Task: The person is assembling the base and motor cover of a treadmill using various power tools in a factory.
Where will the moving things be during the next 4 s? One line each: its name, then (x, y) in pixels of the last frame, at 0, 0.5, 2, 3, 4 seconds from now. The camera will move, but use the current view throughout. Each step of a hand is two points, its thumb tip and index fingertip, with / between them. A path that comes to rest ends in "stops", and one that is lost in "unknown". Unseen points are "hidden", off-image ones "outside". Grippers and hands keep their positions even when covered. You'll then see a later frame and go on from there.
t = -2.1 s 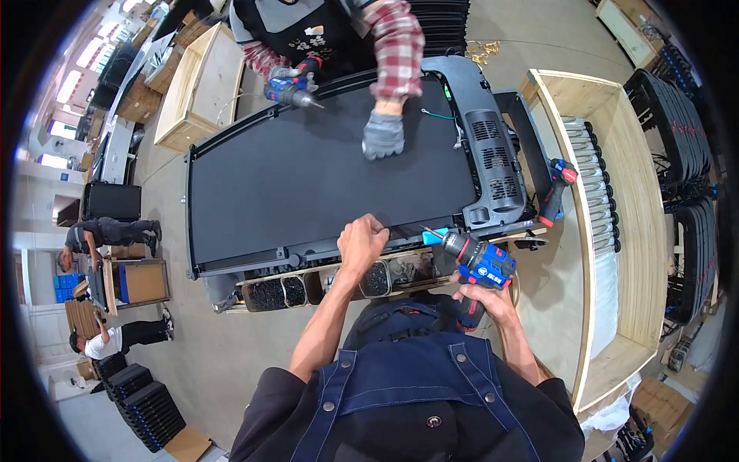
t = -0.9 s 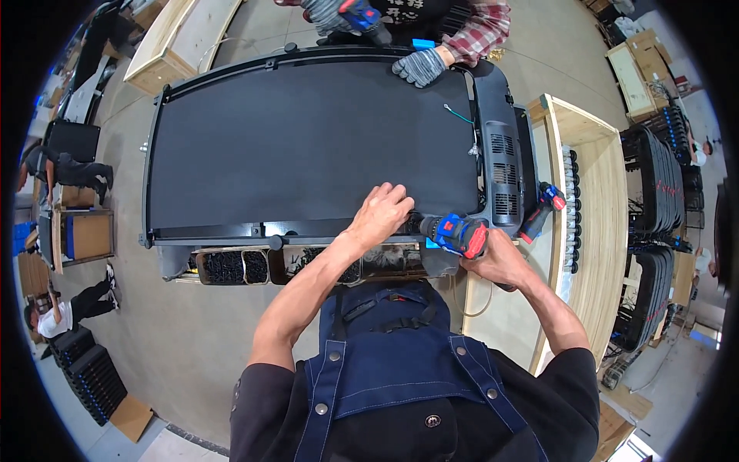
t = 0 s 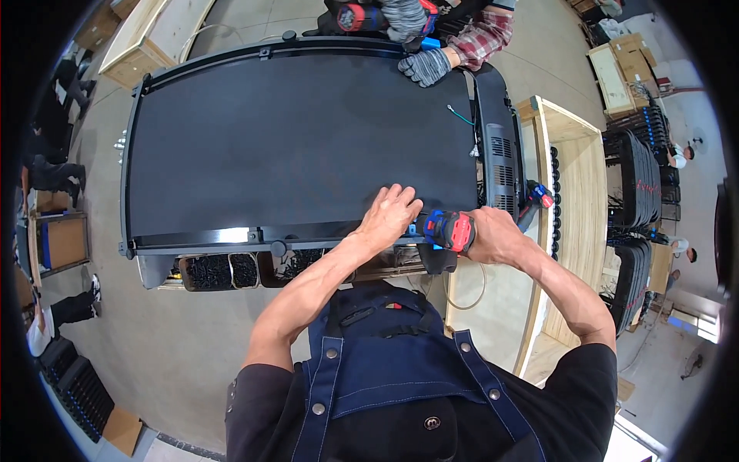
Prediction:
blue and red cordless drill: (448, 230) (449, 222) (439, 288) (483, 279) (465, 266)
left hand: (410, 215)/(410, 211) (373, 272)/(373, 266) (363, 281)/(365, 276) (416, 249)/(426, 249) (471, 286)/(459, 250)
right hand: (465, 245)/(466, 231) (470, 230)/(470, 221) (431, 312)/(429, 287) (472, 302)/(473, 283) (488, 258)/(457, 230)

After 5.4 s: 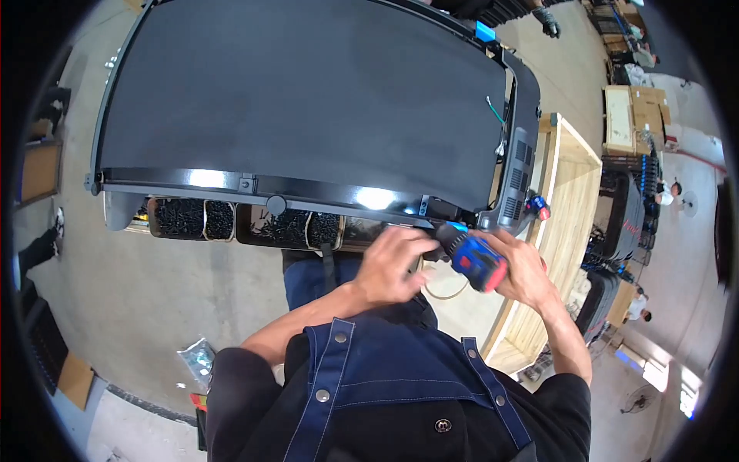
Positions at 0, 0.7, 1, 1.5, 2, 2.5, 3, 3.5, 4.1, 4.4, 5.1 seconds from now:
blue and red cordless drill: (476, 259) (421, 294) (407, 257) (391, 235) (387, 247) (387, 247) (385, 236) (370, 272) (355, 289) (358, 278) (373, 242)
grey rag: hidden hidden (374, 240) (374, 240) (262, 255) (321, 289) (425, 324) (423, 303) (339, 230) stops
small white stick: hidden hidden hidden (207, 228) (198, 227) (178, 223) stops
left hand: (432, 267)/(432, 244) (374, 238)/(367, 234) (322, 262)/(316, 259) (202, 230)/(207, 234) (192, 226)/(198, 229) (205, 206)/(200, 191) (370, 254)/(359, 261) (342, 285)/(337, 296) (325, 316)/(303, 311) (331, 307)/(303, 303) (358, 264)/(348, 275)
right hand: (491, 274)/(479, 236) (413, 312)/(425, 296) (402, 271)/(419, 258) (375, 245)/(396, 237) (272, 262)/(275, 256) (341, 304)/(339, 298) (453, 354)/(450, 339) (429, 335)/(428, 326) (397, 236)/(395, 233) (398, 243)/(400, 239) (403, 261)/(403, 254)

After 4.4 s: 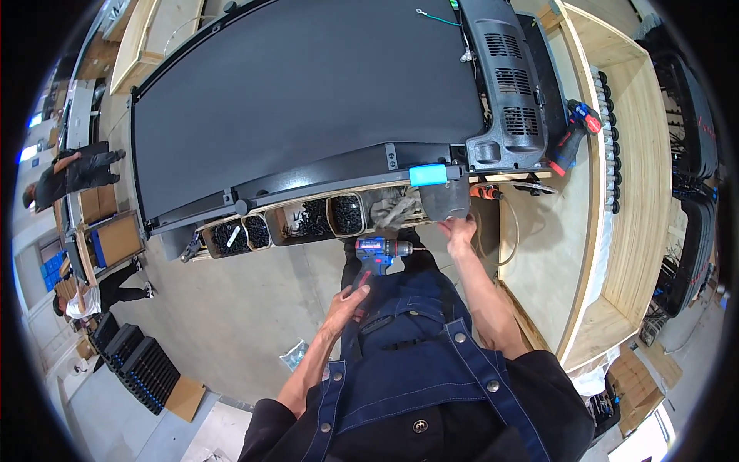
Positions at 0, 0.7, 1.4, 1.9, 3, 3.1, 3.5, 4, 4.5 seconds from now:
blue and red cordless drill: (375, 254) (397, 214) hidden hidden hidden hidden hidden hidden hidden
assembled treadmill base with motor cover: (329, 98) (329, 98) (329, 86) (311, 94) (324, 114) (299, 105) (134, 134) (170, 234) (126, 280)
left hand: (365, 288)/(353, 288) (397, 241)/(397, 254) (251, 221)/(229, 203) (176, 246)/(156, 233) (82, 332)/(68, 315) (83, 336)/(64, 318) (103, 407)/(95, 395) (121, 363)/(134, 368) (133, 369)/(136, 366)
right hand: (453, 211)/(457, 206) (459, 230)/(459, 222) (367, 175)/(364, 171) (287, 250)/(300, 213) outside/(367, 2) outside (127, 145)/(124, 172) (129, 241)/(132, 252) (96, 252)/(99, 259)

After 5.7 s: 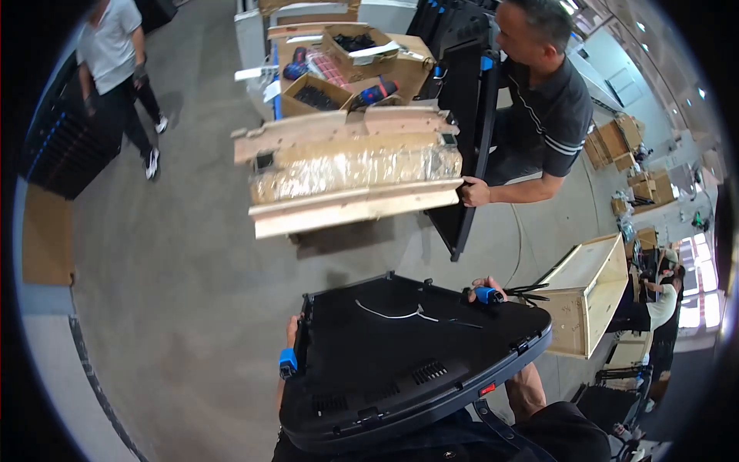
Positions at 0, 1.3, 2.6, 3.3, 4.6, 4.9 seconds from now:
assembled treadmill base with motor cover: (404, 358) (358, 241) stops
left hand: (300, 314)/(307, 315) (332, 393)/(327, 390) outside outside outside outside

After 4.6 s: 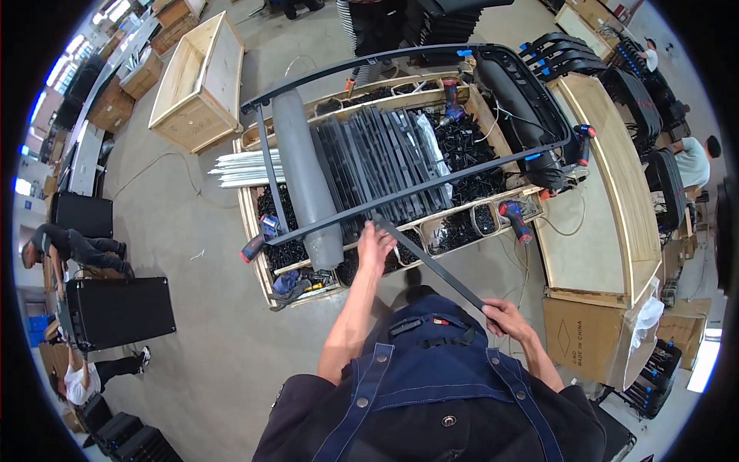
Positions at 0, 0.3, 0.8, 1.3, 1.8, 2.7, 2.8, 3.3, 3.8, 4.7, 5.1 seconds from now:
long flat black strip: (430, 262) (435, 271) (484, 223) (445, 138) (419, 136) (418, 154) (420, 153) hidden hidden hidden hidden
treadmill deck board with black belt: hidden (494, 20) (494, 20) (494, 20) (494, 20) (417, 88) (423, 87) (419, 109) (400, 129) (388, 136) (391, 140)
left hand: (371, 222)/(383, 224) (364, 242)/(370, 243) (409, 174)/(404, 158) (411, 164)/(402, 169) (427, 171)/(419, 192) (336, 110)/(350, 116) (339, 113)/(351, 118) (345, 185)/(353, 184) (338, 207)/(347, 207) (325, 230)/(338, 226) (336, 208)/(348, 204)
right hand: (486, 306)/(479, 303) (502, 290)/(495, 290) (537, 269)/(526, 271) (475, 177)/(464, 159) (427, 142)/(424, 129) (416, 151)/(412, 152) (417, 150)/(412, 151) (540, 137)/(533, 133) (552, 124)/(546, 142) (545, 154)/(551, 147) (550, 159)/(557, 153)

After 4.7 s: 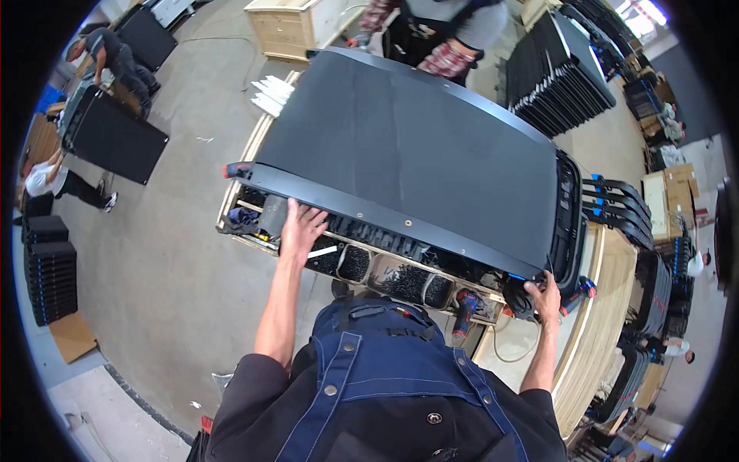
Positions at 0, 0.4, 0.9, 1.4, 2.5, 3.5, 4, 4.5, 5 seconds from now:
treadmill deck board with black belt: (410, 162) (417, 167) (437, 185) (408, 163) (421, 169) stops
black pneumatic screwdriver with hose: hidden hidden (537, 320) (537, 320) (574, 366) (534, 321) (495, 308) (496, 316) (509, 335)
left hand: (293, 199)/(311, 203) (315, 188)/(331, 192) (299, 180)/(303, 176) (270, 180)/(288, 193) (543, 351)/(562, 331) (504, 324)/(511, 298) (472, 326)/(476, 294) (461, 341)/(477, 300) (309, 250)/(307, 247)
right hand: (533, 281)/(544, 279) (535, 289)/(546, 288) (524, 286)/(538, 281) (543, 336)/(541, 337) (558, 374)/(571, 361) (569, 372)/(574, 361) (579, 388)/(587, 361) (480, 329)/(498, 294) (541, 351)/(551, 310)

